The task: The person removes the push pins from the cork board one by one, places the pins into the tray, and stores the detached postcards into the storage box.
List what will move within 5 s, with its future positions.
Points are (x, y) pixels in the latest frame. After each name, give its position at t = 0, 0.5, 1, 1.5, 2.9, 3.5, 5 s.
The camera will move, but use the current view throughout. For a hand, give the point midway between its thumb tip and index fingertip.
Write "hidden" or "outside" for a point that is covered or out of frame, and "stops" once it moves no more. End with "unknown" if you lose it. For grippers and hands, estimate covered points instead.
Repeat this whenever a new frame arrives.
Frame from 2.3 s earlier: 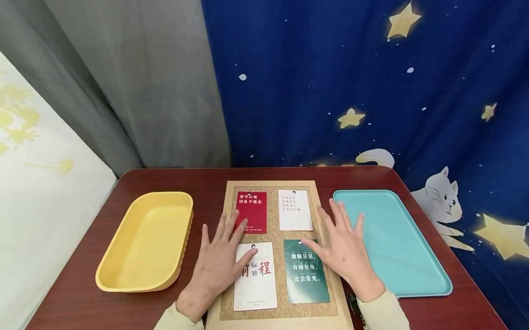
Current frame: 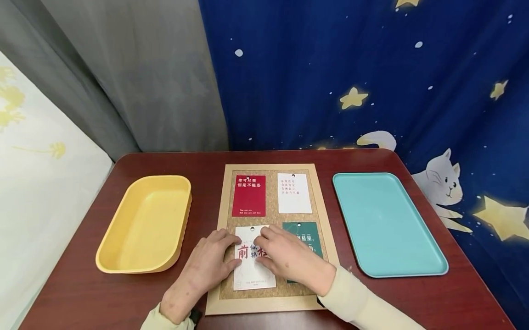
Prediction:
left hand: (234, 253) (237, 249) (239, 242) stops
right hand: (252, 255) (247, 245) (246, 241) (245, 238) (246, 228) (246, 233) (253, 224)

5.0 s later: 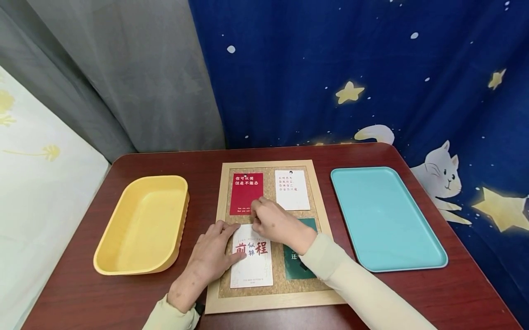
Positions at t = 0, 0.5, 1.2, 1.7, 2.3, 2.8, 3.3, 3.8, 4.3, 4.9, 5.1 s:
silver push pin: hidden (266, 211) (297, 198) (305, 197) (319, 197) (332, 196) (341, 195) hidden hidden hidden hidden
right hand: (251, 222) (263, 212) (293, 199) (302, 198) (317, 196) (329, 196) (338, 196) (345, 199) (347, 203) (344, 200) (336, 197)

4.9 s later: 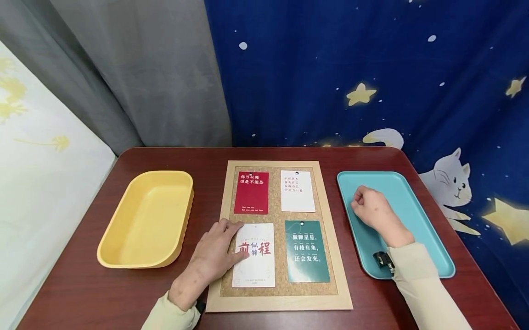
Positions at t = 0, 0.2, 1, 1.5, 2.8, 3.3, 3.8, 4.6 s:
left hand: (240, 239) (240, 241) (237, 253) (238, 264) stops
right hand: (350, 204) (342, 201) (284, 227) (268, 231) (261, 228) (260, 230) (260, 230) (257, 224)

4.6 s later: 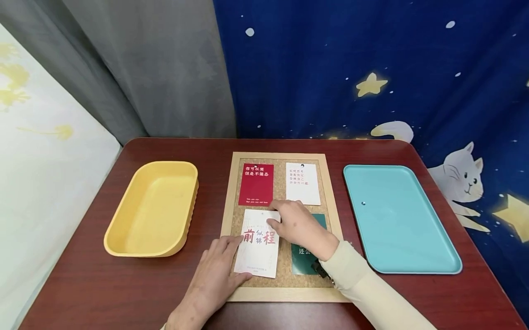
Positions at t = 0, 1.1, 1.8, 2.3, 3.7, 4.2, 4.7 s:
white postcard with large red and blue characters: (258, 242) (235, 223) (194, 207) (193, 210) (175, 203) (170, 206) (167, 208)
left hand: (242, 257) (214, 235) (172, 222) (170, 224) (142, 221) (137, 224) (135, 226)
right hand: (262, 216) (257, 206) (251, 204) (223, 190) (194, 178) (188, 180) (184, 183)

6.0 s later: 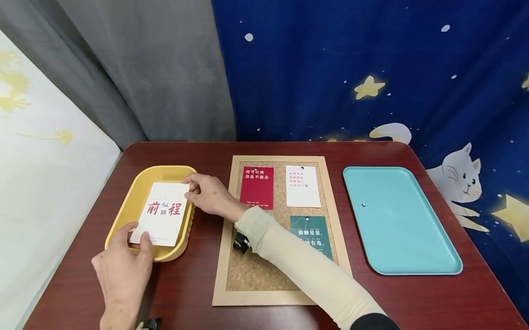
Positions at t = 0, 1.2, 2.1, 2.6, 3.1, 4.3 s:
white postcard with large red and blue characters: (162, 214) (158, 210) (163, 217) (166, 224) stops
left hand: (133, 231) (135, 231) (143, 230) (144, 231) (142, 229) (162, 210)
right hand: (177, 189) (170, 186) (178, 195) (179, 197) (174, 196) (205, 186)

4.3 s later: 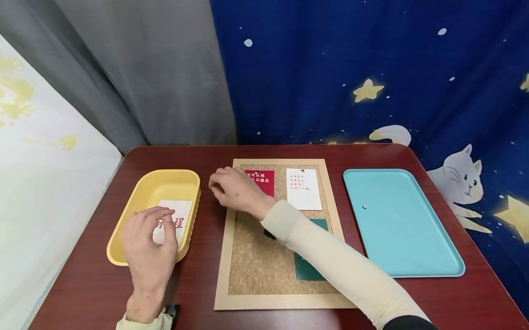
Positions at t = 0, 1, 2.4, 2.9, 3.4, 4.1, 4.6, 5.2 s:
silver push pin: hidden hidden hidden hidden hidden hidden (309, 218) (344, 209)
left hand: (163, 214) (224, 225) (281, 259) (295, 272) stops
right hand: (206, 189) (250, 197) (297, 221) (301, 222) (303, 222) (306, 225) (304, 222) (340, 209)

